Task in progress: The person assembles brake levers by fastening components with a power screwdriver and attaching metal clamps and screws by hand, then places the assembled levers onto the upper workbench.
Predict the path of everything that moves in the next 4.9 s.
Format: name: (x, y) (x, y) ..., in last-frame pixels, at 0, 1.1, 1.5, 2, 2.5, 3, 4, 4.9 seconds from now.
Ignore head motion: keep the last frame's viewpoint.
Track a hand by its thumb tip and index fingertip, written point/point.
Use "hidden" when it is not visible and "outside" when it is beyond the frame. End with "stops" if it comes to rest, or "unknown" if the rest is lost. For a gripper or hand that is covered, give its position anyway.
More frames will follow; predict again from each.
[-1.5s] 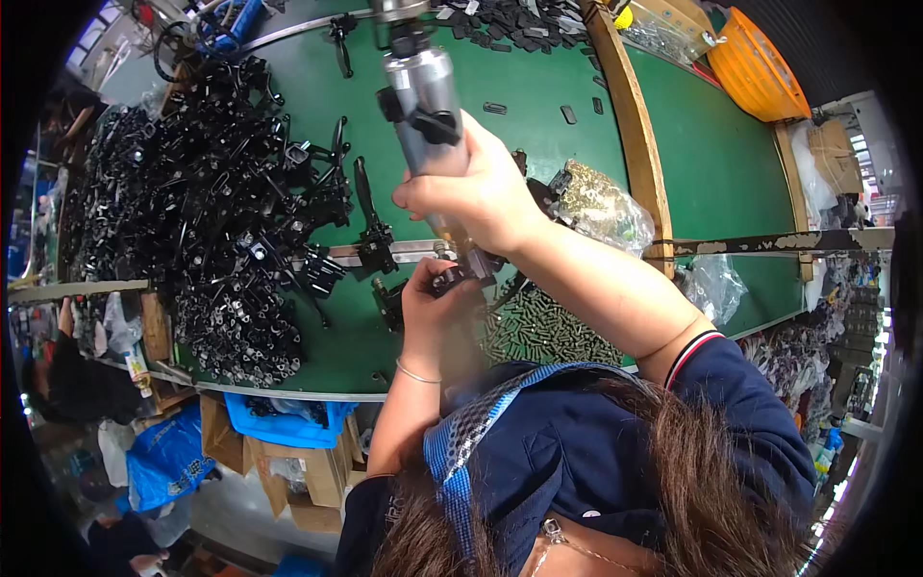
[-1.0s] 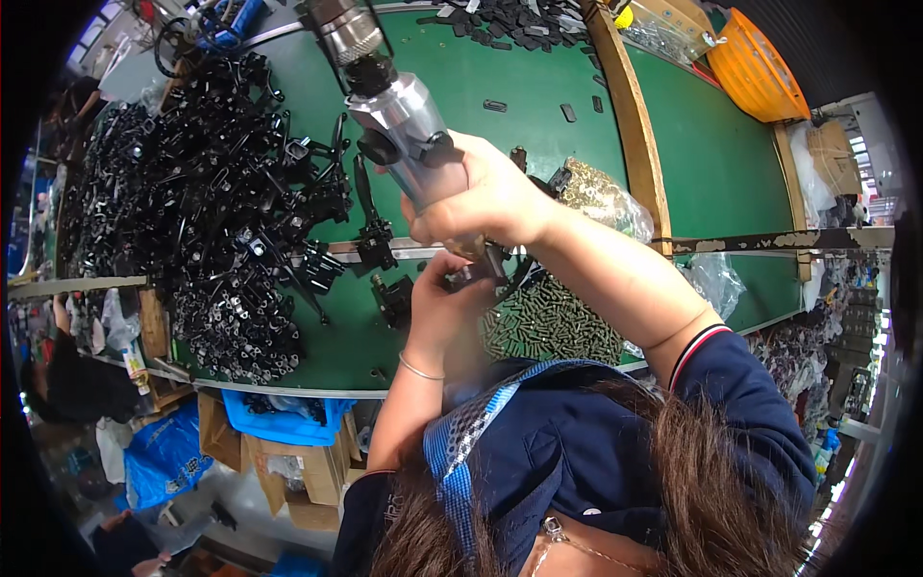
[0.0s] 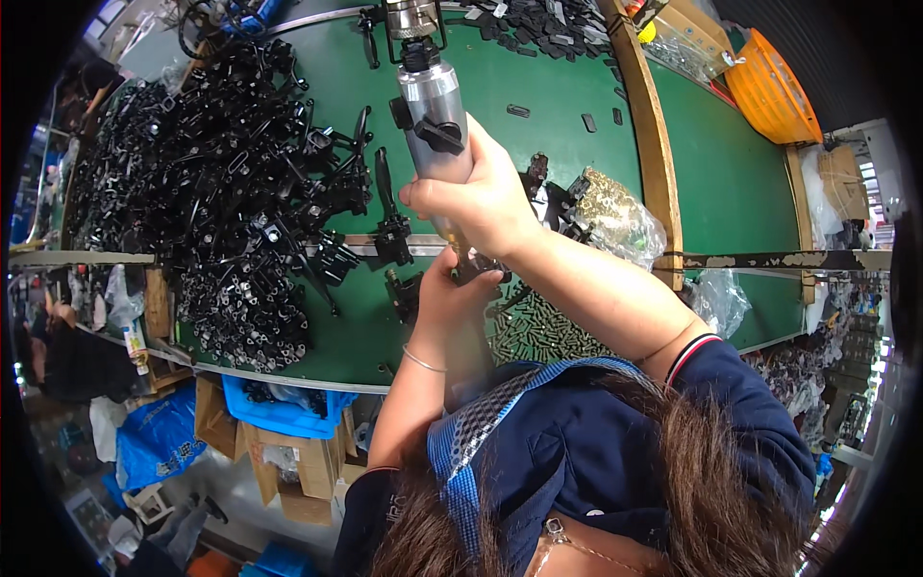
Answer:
silver pneumatic screwdriver: (437, 144) (498, 95) (541, 93) (506, 104) (493, 110) (499, 100) (471, 131) (584, 93)
black brake lever assembly: (476, 265) (428, 271) (428, 271) hidden hidden hidden hidden hidden
black brake lever assembly: (539, 188) (521, 242) (507, 236) (483, 261) (486, 267) (479, 267) (496, 278) hidden
left hand: (501, 276)/(483, 251) (512, 262)/(505, 240) (505, 251)/(486, 246) (480, 277)/(455, 259) (486, 283)/(466, 268) (484, 284)/(466, 271) (502, 286)/(490, 275) (543, 192)/(526, 174)
right hand: (410, 194)/(417, 138) (492, 146)/(502, 90) (508, 126)/(508, 80) (469, 137)/(469, 81) (457, 156)/(456, 106) (464, 137)/(467, 76) (435, 178)/(448, 140) (570, 135)/(579, 86)

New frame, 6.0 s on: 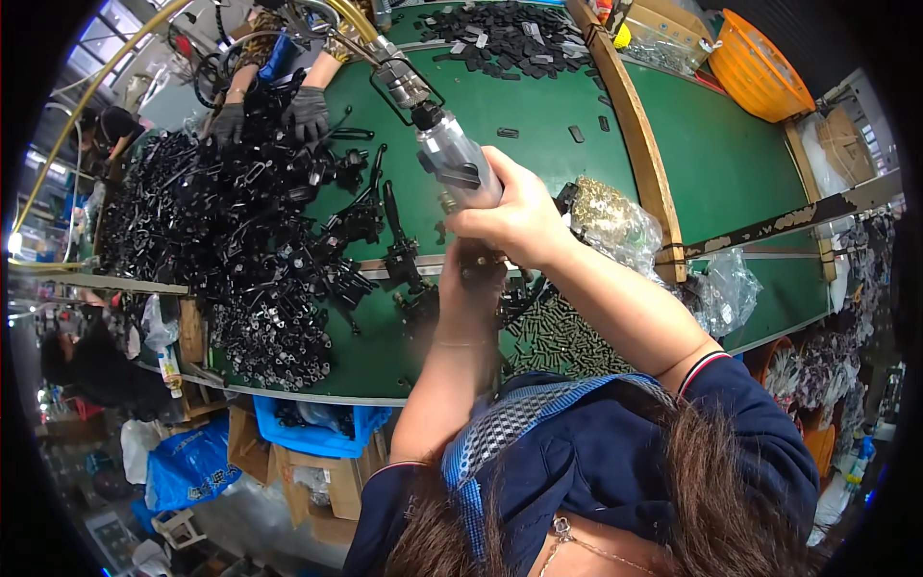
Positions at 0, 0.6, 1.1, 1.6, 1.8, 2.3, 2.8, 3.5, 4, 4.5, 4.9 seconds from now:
silver pneumatic screwdriver: (461, 166) (540, 123) (525, 136) (525, 137) (527, 135) (497, 138) (493, 138) (502, 114) (574, 90) (570, 113) (555, 104)
black brake lever assembly: (480, 264) (483, 275) (486, 281) (484, 268) (485, 274) (482, 278) (480, 281) (477, 280) (427, 275) stops
black brake lever assembly: hidden hidden hidden hidden hidden hidden hidden hidden (570, 249) (563, 244) (516, 243)
left hand: (451, 237)/(475, 217) (492, 298)/(485, 263) (458, 272)/(484, 263) (460, 266)/(498, 260) (452, 262)/(500, 258) (450, 259)/(489, 266) (452, 264)/(489, 273) (452, 255)/(484, 265) (523, 252)/(513, 226) (560, 264)/(550, 236) (493, 258)/(502, 243)
right hand: (457, 220)/(458, 171) (499, 158)/(507, 126) (491, 179)/(489, 122) (493, 184)/(486, 122) (493, 180)/(485, 134) (458, 184)/(466, 138) (456, 187)/(457, 129) (471, 157)/(472, 109) (552, 129)/(563, 89) (550, 152)/(561, 114) (521, 140)/(527, 92)

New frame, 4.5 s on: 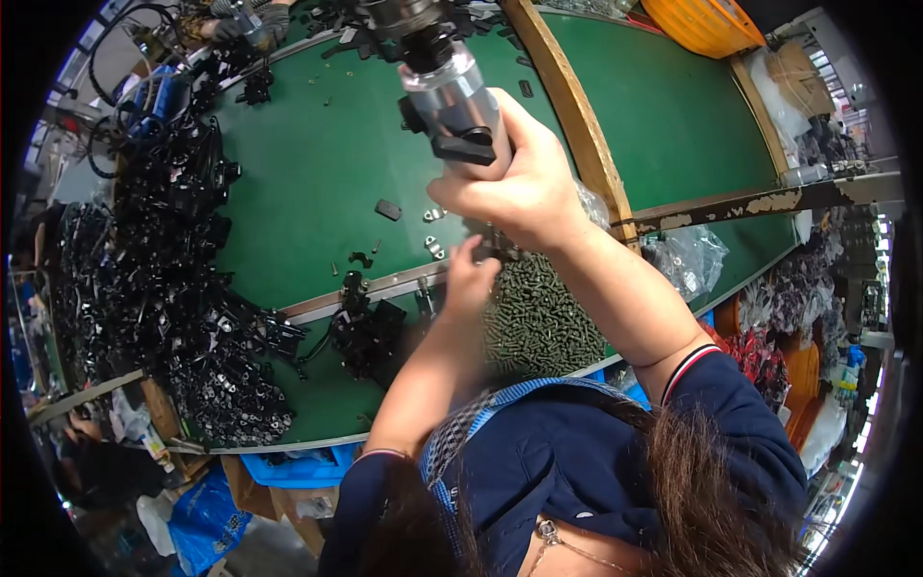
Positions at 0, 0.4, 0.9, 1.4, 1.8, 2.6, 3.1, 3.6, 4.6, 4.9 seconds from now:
silver pneumatic screwdriver: (461, 123) (431, 126) (395, 175) (378, 194) (392, 170) (361, 211) (359, 192) (359, 147) (464, 94) (450, 120)
black brake lever assembly: (495, 245) (433, 278) (427, 293) (443, 304) (439, 290) (435, 312) (436, 301) (430, 290) (299, 296) (299, 296)
black brake lever assembly: hidden hidden hidden hidden hidden hidden hidden hidden (474, 223) (446, 236)
left hand: (496, 267)/(480, 235) (412, 295)/(420, 271) (395, 289)/(426, 292) (415, 287)/(448, 296) (415, 286)/(442, 294) (413, 290)/(441, 301) (419, 289)/(447, 297) (407, 275)/(434, 286) (481, 242)/(458, 218) (492, 214)/(473, 196)
right hand: (441, 187)/(450, 126) (387, 200)/(391, 112) (363, 254)/(357, 165) (373, 287)/(341, 212) (375, 257)/(363, 196) (340, 285)/(341, 227) (339, 268)/(339, 206) (332, 235)/(328, 169) (438, 149)/(449, 93) (436, 171)/(442, 102)

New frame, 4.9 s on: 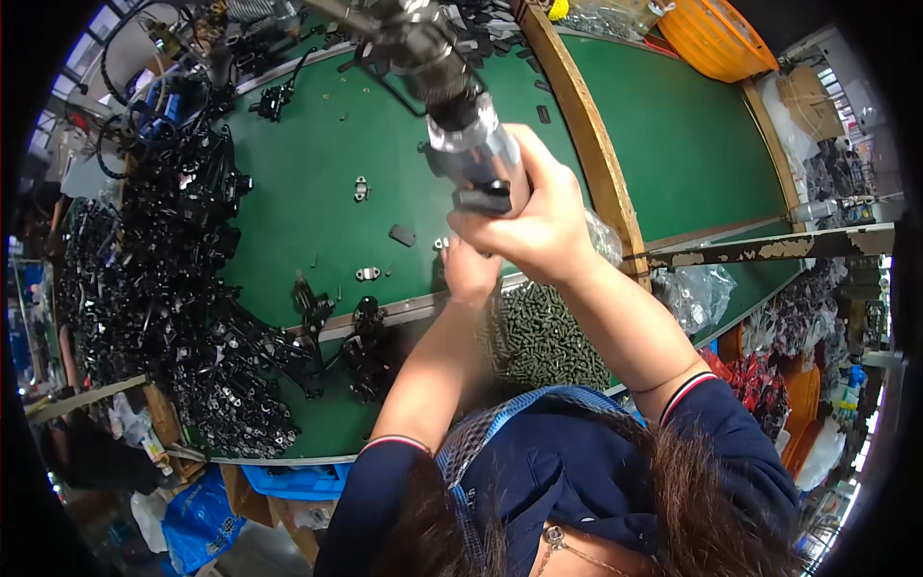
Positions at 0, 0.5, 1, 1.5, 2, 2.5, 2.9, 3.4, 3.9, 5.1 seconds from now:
silver pneumatic screwdriver: (479, 162) (469, 167) (433, 196) (455, 175) (418, 209) (408, 206) (408, 215) (412, 219) (410, 250) (232, 358)
black brake lever assembly: (461, 264) (400, 294) (423, 307) (444, 309) (446, 323) (451, 317) (444, 335) (441, 338) (445, 345) (267, 352)
left hand: (507, 241)/(488, 223) (358, 288)/(397, 253) (386, 306)/(433, 280) (409, 300)/(453, 305) (417, 308)/(452, 319) (421, 307)/(455, 314) (416, 302)/(447, 311) (407, 303)/(446, 306) (430, 315)/(459, 320) (266, 357)/(253, 351)
right hand: (462, 214)/(470, 141) (428, 232)/(444, 171) (403, 281)/(402, 205) (399, 278)/(406, 184) (386, 324)/(370, 238) (382, 305)/(373, 239) (367, 311)/(364, 240) (369, 311)/(369, 238) (372, 332)/(371, 283) (392, 333)/(392, 298)

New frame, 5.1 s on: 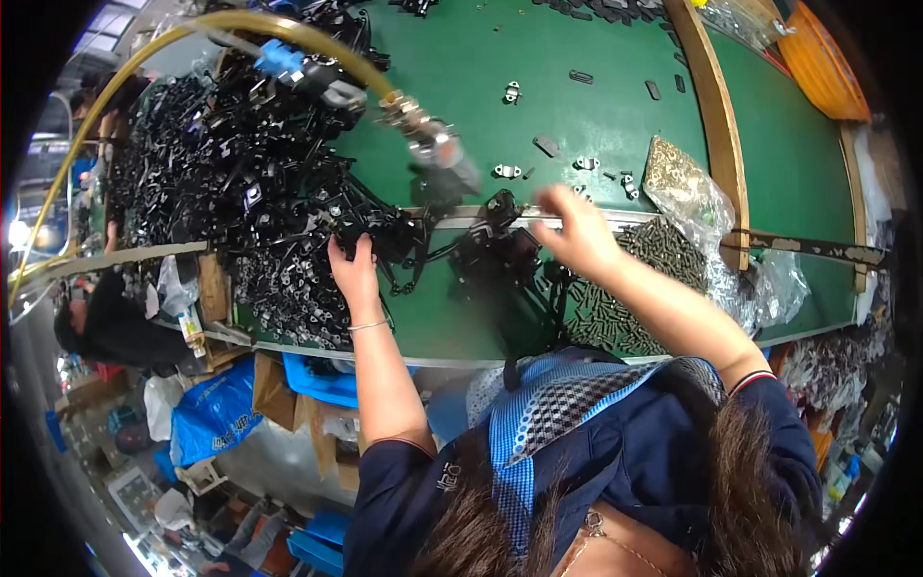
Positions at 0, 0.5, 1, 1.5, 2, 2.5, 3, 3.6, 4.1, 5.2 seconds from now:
black brake lever assembly: (415, 231) (430, 209) (440, 216) hidden hidden hidden hidden hidden hidden hidden
black brake lever assembly: (368, 231) (401, 230) (419, 233) hidden hidden hidden hidden hidden hidden hidden
bunch of black brake levers: hidden hidden hidden (473, 242) (475, 243) (482, 243) (647, 146) (762, 140) (767, 160) (767, 160)
black brake lever with ball tip: hidden hidden hidden hidden hidden hidden (419, 258) (419, 258) (410, 243) (428, 205)
left hand: (368, 235)/(349, 229) (433, 252)/(375, 239) (459, 266)/(448, 268) (474, 271)/(479, 282) (477, 300)/(480, 309) (518, 329)/(510, 312) (475, 308)/(478, 297) (370, 281)/(356, 282) (411, 244)/(385, 243) (437, 249)/(436, 245)
right hand: (532, 228)/(539, 195) (542, 311)/(555, 291) (499, 331)/(529, 302) (491, 305)/(506, 307) (495, 273)/(493, 277) (499, 279)/(499, 285) (649, 206)/(650, 211) (766, 141)/(761, 141) (652, 108)/(654, 94) (566, 170)/(559, 190)

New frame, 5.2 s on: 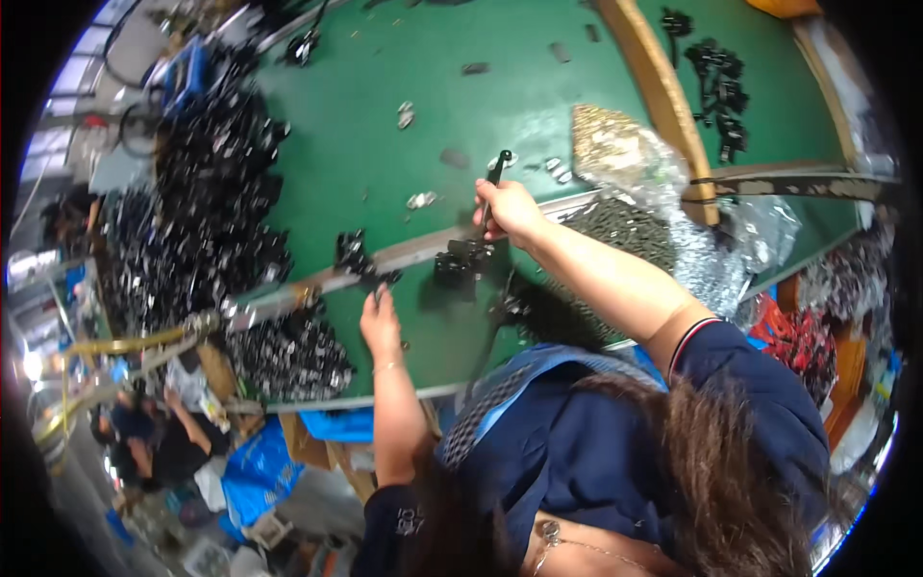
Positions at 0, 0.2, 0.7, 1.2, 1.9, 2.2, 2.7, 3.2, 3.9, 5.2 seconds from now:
black brake lever with ball tip: (358, 260) (353, 262) (350, 260) (306, 192) stops
black brake lever with ball tip: (469, 248) (533, 216) (550, 199) (299, 155) stops
small black clamp: hidden hidden hidden (390, 275) (403, 275) (410, 276) (408, 280) (404, 241) (391, 225) (361, 282)
left hand: (386, 291)/(386, 287) (382, 296)/(383, 293) (377, 289)/(377, 293) (308, 218)/(292, 223) (413, 276)/(400, 269) (423, 282)/(400, 270) (424, 289)/(398, 274) (409, 245)/(406, 232) (402, 236)/(395, 226) (354, 280)/(352, 286)
right hand: (477, 180)/(478, 204) (562, 128)/(555, 156) (603, 121)/(588, 145) (387, 168)/(391, 170) (507, 164)/(507, 157) (460, 173)/(464, 156) (448, 206)/(444, 195) (475, 216)/(473, 206) (469, 162)/(465, 155) (472, 263)/(472, 257)

